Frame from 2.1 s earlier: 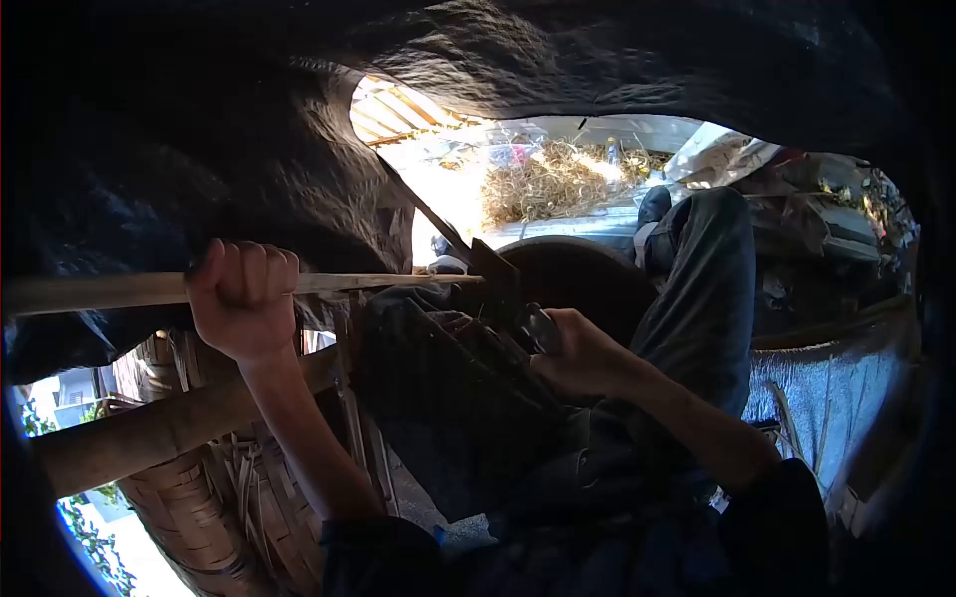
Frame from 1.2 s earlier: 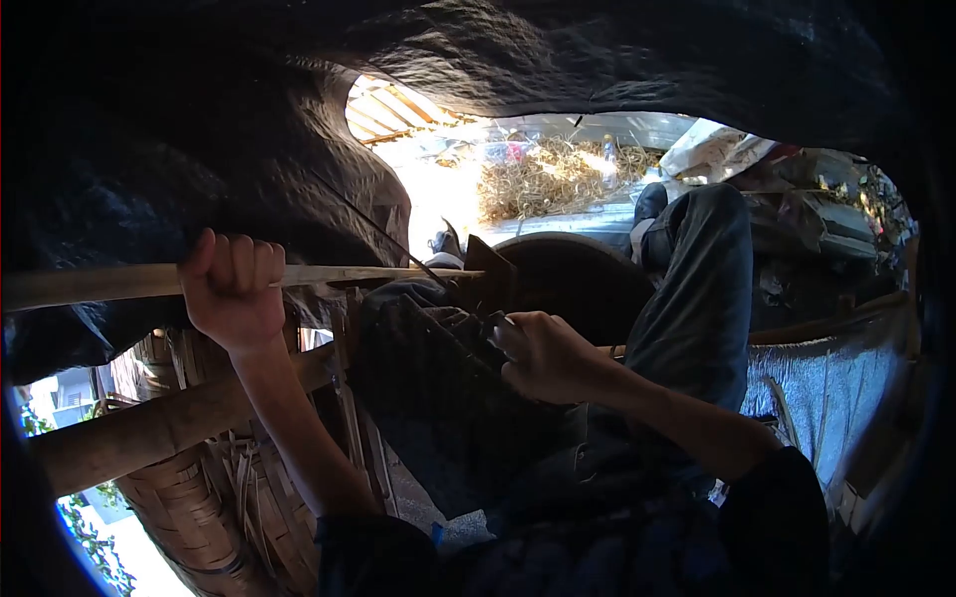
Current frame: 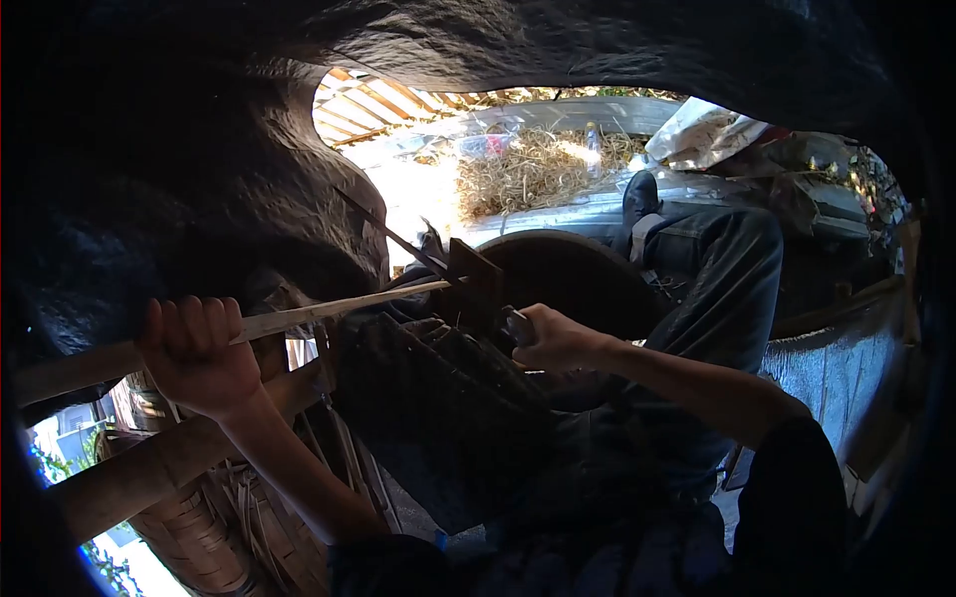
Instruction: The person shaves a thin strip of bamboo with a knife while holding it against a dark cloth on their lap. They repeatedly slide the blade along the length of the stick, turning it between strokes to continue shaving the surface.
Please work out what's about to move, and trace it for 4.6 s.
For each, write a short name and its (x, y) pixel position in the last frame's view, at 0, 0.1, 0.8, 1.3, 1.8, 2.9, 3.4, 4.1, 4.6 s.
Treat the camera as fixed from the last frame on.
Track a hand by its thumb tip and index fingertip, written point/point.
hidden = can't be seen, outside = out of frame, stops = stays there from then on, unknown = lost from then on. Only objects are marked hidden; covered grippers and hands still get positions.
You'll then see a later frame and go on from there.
thin bamboo strip: (257, 325) (256, 326) (261, 366) (261, 361) (260, 361) (258, 316) (263, 305) stops
long knife: (447, 276) (475, 313) (467, 281) (459, 258) (444, 258) (470, 249) (452, 250) (453, 247) (458, 254)
left hand: (151, 306)/(178, 360) (150, 309)/(179, 365) (135, 375)/(154, 368) (147, 376)/(175, 377) (146, 368)/(164, 355) (151, 307)/(183, 361) (151, 295)/(181, 354) (152, 301)/(182, 357) (157, 305)/(189, 358)
right hand: (517, 356)/(518, 348) (526, 354)/(528, 349) (534, 341)/(531, 337) (512, 325)/(514, 321) (514, 332)/(514, 327) (527, 324)/(537, 320) (517, 329)/(521, 324) (514, 311)/(515, 305) (518, 318)/(515, 304)

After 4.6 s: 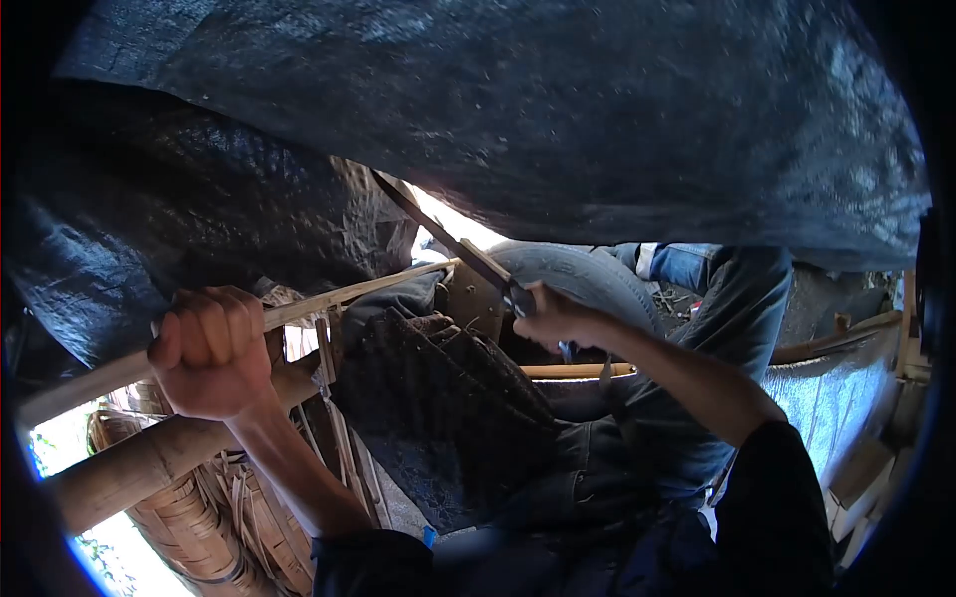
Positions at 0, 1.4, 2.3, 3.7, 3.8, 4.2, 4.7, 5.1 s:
thin bamboo strip: (275, 316) (251, 307) (120, 309) (116, 270) (113, 264) (117, 283) (115, 274) (116, 263)
long knife: (471, 260) (508, 281) (426, 327) (401, 315) (402, 312) (414, 308) (407, 332) (405, 333)
left hand: (163, 317)/(195, 367) (146, 299)/(187, 344) (122, 314)/(172, 276) (118, 286)/(205, 286) (116, 283)/(203, 283) (118, 298)/(210, 296) (116, 302)/(205, 300) (116, 285)/(206, 287)
right hand: (527, 329)/(523, 314) (546, 328)/(549, 314) (512, 451)/(525, 415) (484, 438)/(490, 438) (483, 457)/(492, 450) (485, 451)/(495, 442) (468, 446)/(478, 447) (463, 447)/(466, 442)

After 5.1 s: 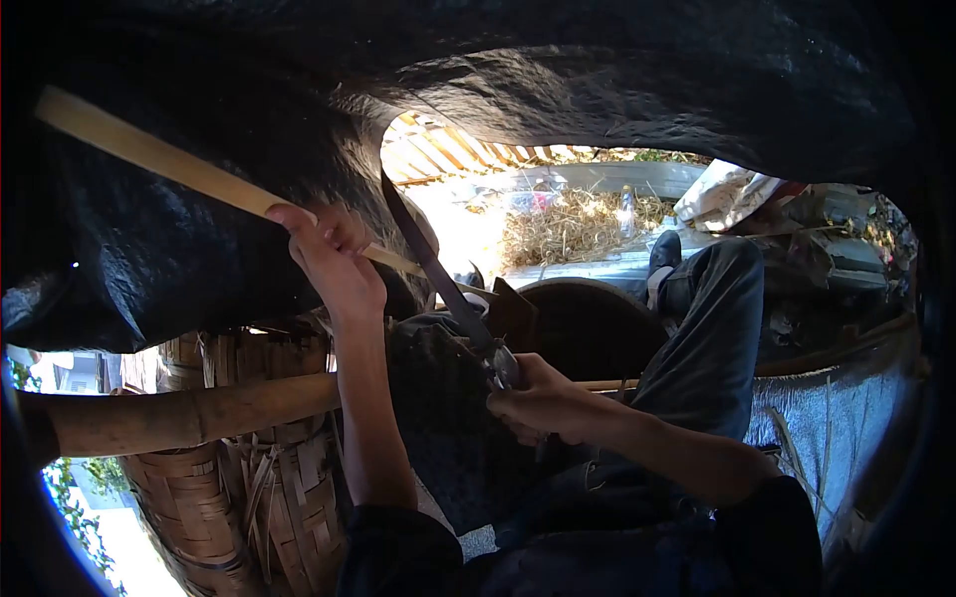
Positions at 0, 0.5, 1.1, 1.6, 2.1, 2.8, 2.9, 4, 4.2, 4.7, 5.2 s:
thin bamboo strip: (260, 203) (269, 222) (284, 227) (289, 228) (295, 228) (287, 226) (288, 224) (351, 246) (353, 244) (371, 249) (359, 275)
long knife: (456, 303) (476, 291) (492, 273) (473, 310) (474, 300) (481, 295) (481, 294) (476, 267) (495, 297) (501, 287) (520, 256)
right hand: (492, 401)/(496, 396) (511, 386)/(509, 384) (515, 377)/(521, 374) (503, 394)/(499, 389) (508, 382)/(508, 379) (533, 377)/(533, 374) (540, 368)/(540, 365) (542, 328)/(537, 323) (555, 348)/(552, 345) (554, 334)/(551, 332) (561, 322)/(562, 317)

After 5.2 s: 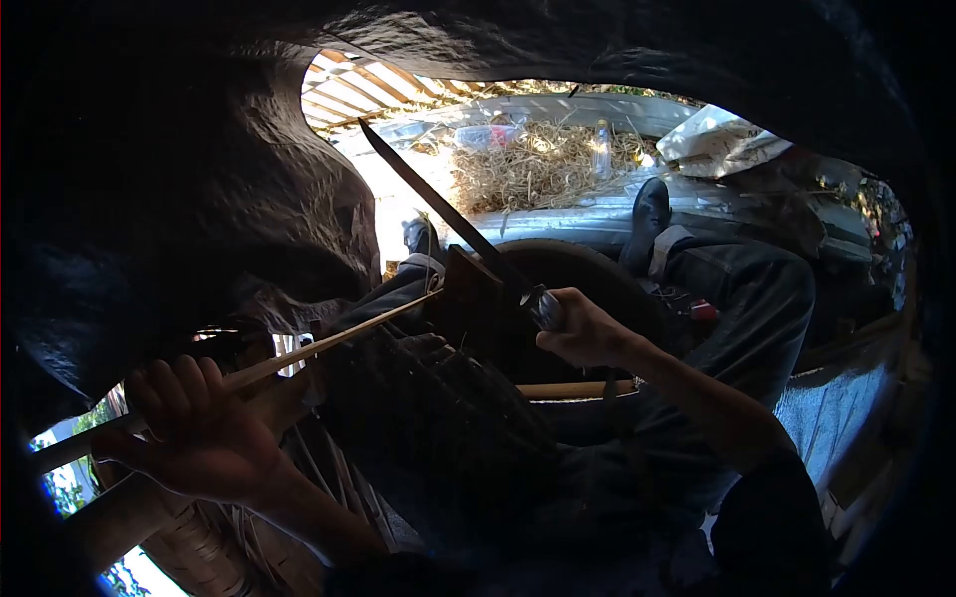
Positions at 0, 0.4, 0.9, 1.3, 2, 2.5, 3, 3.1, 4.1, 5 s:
thin bamboo strip: (243, 378) (244, 382) (272, 382) (240, 384) (246, 362) (239, 366) (236, 372) (235, 371) (238, 400) (246, 381)
long knife: (482, 248) (472, 250) (462, 317) (507, 224) (457, 284) (479, 284) (506, 304) (509, 303) (496, 254) (498, 285)
left hand: (104, 424)/(171, 440) (105, 444)/(176, 444) (140, 434)/(211, 423) (98, 436)/(171, 436) (95, 404)/(161, 422) (95, 416)/(158, 423) (96, 424)/(161, 430) (96, 417)/(161, 426) (108, 415)/(170, 445) (131, 426)/(157, 405)
right hand: (542, 339)/(542, 331) (544, 344)/(544, 338) (548, 364)/(543, 356) (570, 319)/(574, 312) (543, 347)/(539, 339) (545, 343)/(542, 336) (550, 345)/(549, 338) (548, 339)/(546, 331) (559, 333)/(559, 323) (548, 358)/(550, 346)

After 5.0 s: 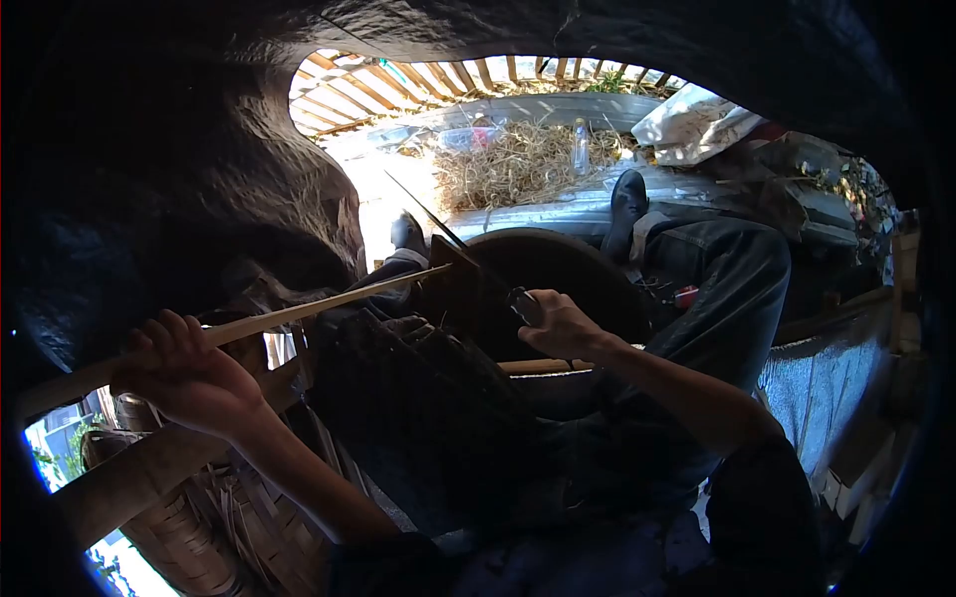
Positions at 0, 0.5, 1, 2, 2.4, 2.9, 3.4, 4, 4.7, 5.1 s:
thin bamboo strip: (233, 331) (240, 323) (243, 316) (250, 375) (238, 381) (149, 427) (140, 393) (118, 387) (134, 370) (127, 351)
long knife: (475, 260) (477, 285) (496, 283) (454, 290) (460, 282) (386, 351) (390, 305) (431, 279) (391, 324) (384, 315)
left hand: (119, 371)/(147, 344) (115, 375)/(158, 334) (112, 357)/(165, 348) (156, 412)/(191, 423) (154, 410)/(183, 411) (170, 410)/(201, 415) (173, 365)/(200, 388) (156, 360)/(184, 383) (168, 342)/(194, 367) (164, 322)/(187, 353)
right hand: (526, 328)/(528, 318) (518, 334)/(520, 329) (539, 322)/(538, 317) (504, 383)/(516, 376) (527, 376)/(523, 361) (480, 446)/(486, 436) (499, 425)/(490, 402) (524, 414)/(510, 382) (493, 461)/(485, 439) (498, 462)/(487, 437)

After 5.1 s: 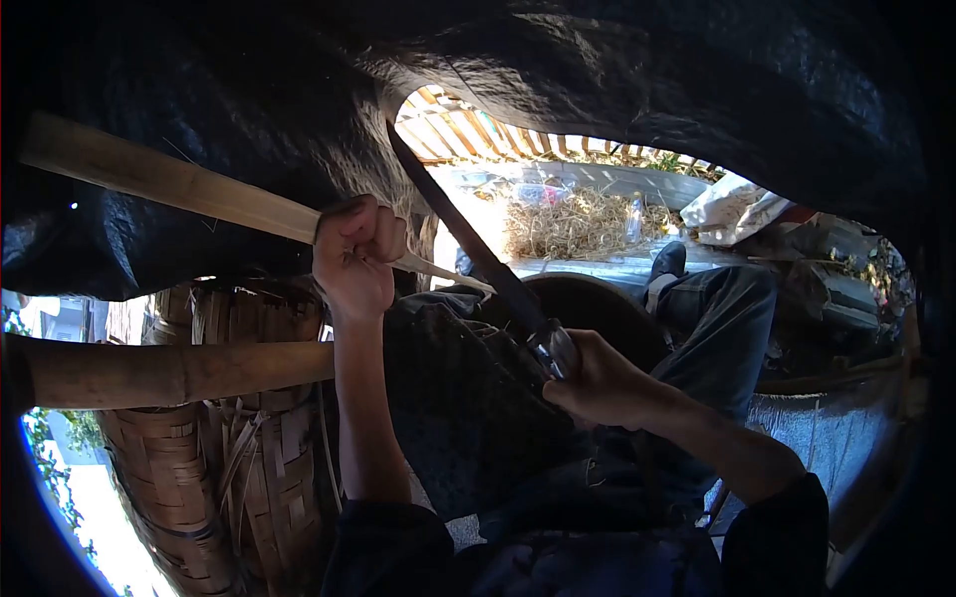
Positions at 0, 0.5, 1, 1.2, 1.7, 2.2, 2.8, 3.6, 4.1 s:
thin bamboo strip: (297, 221) (312, 222) (310, 223) (318, 216) (322, 223) (320, 221) (338, 212) (343, 202) (345, 195)
long knife: (493, 270) (506, 300) (537, 289) (533, 258) (522, 289) (538, 272) (524, 273) (516, 286) (522, 291)
left hand: (352, 210)/(347, 244) (365, 209)/(356, 243) (362, 210)/(356, 244) (370, 209)/(360, 245) (374, 208)/(363, 243) (378, 207)/(367, 246) (388, 197)/(374, 237) unknown
right hand: (550, 397)/(543, 382) (560, 385)/(557, 375) (577, 377)/(568, 369) (583, 363)/(570, 357) (574, 380)/(563, 370) (583, 360)/(570, 347) (574, 379)/(564, 366) (570, 384)/(563, 370) (567, 381)/(563, 380)

